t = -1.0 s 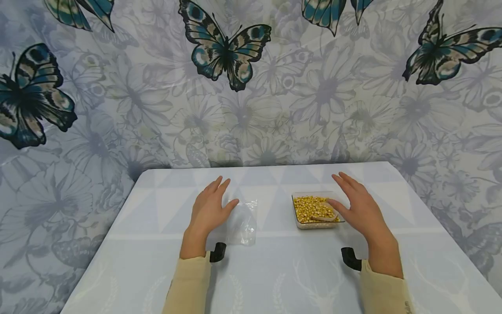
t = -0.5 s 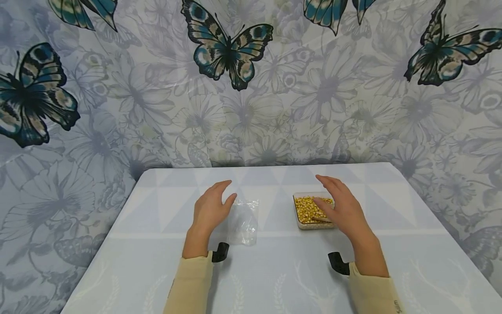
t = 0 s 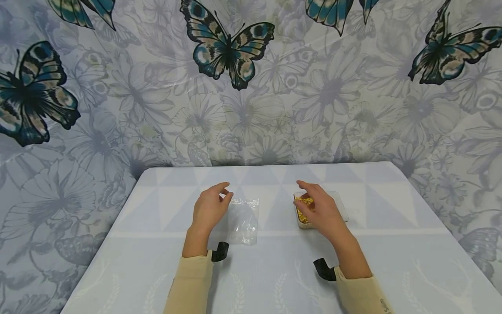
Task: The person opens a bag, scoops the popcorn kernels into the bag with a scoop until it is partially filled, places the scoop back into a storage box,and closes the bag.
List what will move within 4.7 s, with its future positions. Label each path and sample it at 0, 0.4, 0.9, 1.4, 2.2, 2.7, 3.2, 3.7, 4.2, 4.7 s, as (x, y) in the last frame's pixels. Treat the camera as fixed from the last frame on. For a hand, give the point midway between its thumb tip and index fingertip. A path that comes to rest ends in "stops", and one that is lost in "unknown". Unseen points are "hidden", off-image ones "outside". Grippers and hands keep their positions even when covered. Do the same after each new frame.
clear plastic zip bag: (243, 222) (243, 222) (243, 222) (243, 222) (245, 222) (247, 221) (252, 217) (262, 210) (278, 212) (287, 217)
left hand: (230, 190) (230, 195) (230, 203) (230, 212) (232, 217) (236, 215) (241, 204) (249, 199) (265, 204) (272, 203)
right hand: (296, 194) (279, 204) (265, 215) (259, 226) (258, 227) (259, 224) (266, 210) (279, 197) (294, 190) (300, 190)

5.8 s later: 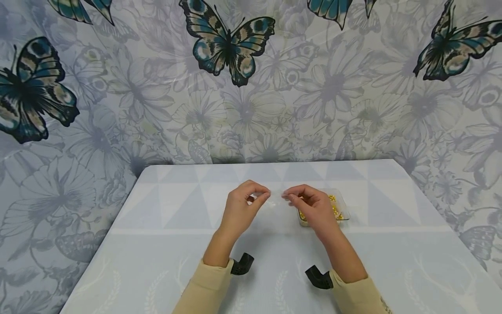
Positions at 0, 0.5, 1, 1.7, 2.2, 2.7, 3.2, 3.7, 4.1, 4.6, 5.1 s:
left hand: (270, 195) (274, 202) (274, 205) (266, 195) (273, 201) (274, 203) (277, 205) stops
right hand: (288, 195) (282, 201) (279, 206) (287, 191) (278, 195) (276, 202) (276, 206) stops

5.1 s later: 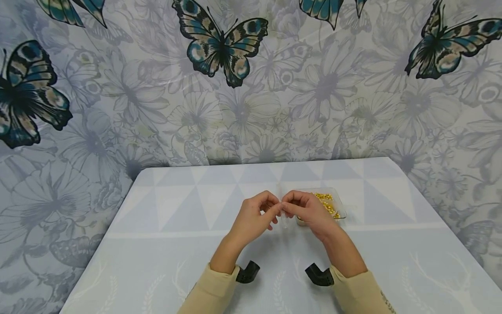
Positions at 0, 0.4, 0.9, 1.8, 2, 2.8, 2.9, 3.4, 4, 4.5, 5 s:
left hand: (283, 208) (280, 208) (279, 209) (267, 206) (264, 204) (271, 205) (272, 205) (271, 200) (278, 204) (275, 203) (270, 200)
right hand: (281, 208) (282, 209) (280, 207) (293, 199) (299, 196) (287, 198) (287, 199) (288, 198) (281, 201) stops

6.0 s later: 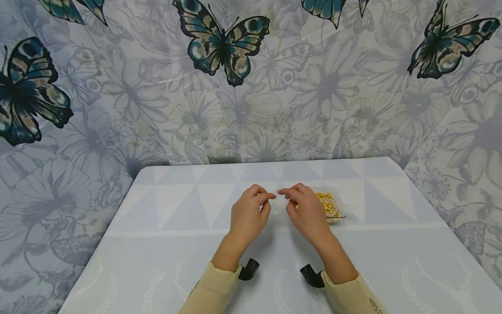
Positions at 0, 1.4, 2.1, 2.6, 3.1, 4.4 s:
right hand: (285, 198) (285, 199) (298, 192) (331, 188) (343, 196) (343, 206)

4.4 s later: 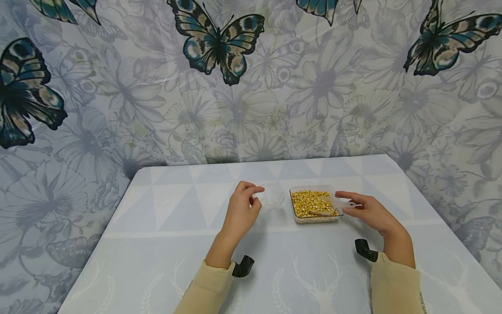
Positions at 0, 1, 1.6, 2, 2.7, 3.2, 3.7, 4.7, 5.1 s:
clear plastic zip bag: (271, 198) (267, 198) (259, 195) (254, 194) (248, 193) (242, 191) stops
clear box of popcorn kernels: (315, 205) (303, 206) (294, 205) (286, 204) (279, 203) (274, 204) stops
translucent plastic scoop: (329, 206) (318, 205) (309, 205) (301, 205) (293, 205) (288, 205) stops
left hand: (259, 196) (256, 195) (248, 191) (244, 190) (238, 188) (231, 187) stops
right hand: (340, 202) (328, 202) (319, 201) (311, 202) (302, 202) (297, 203) (295, 203) (303, 203) (301, 203)

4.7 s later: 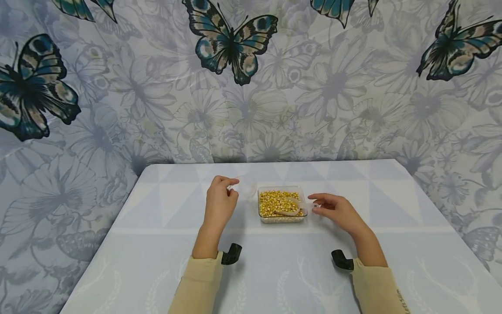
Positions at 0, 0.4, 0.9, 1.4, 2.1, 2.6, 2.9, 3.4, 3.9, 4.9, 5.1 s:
clear plastic zip bag: (246, 191) (248, 192) (249, 192) (249, 192) (251, 193) (251, 193) (251, 193) (252, 194) (255, 194) (263, 197) (264, 197)
translucent plastic scoop: (294, 207) (294, 206) (297, 204) (298, 203) (298, 204) (299, 200) (299, 198) (300, 194) (302, 190) (297, 185) (294, 186)
left hand: (235, 188) (237, 188) (238, 189) (239, 189) (240, 189) (240, 189) (240, 189) (242, 190) (245, 190) (256, 193) (257, 193)
right hand: (311, 205) (308, 205) (314, 199) (315, 196) (316, 196) (320, 192) (322, 191) (324, 189) (326, 187) (325, 181) (322, 181)

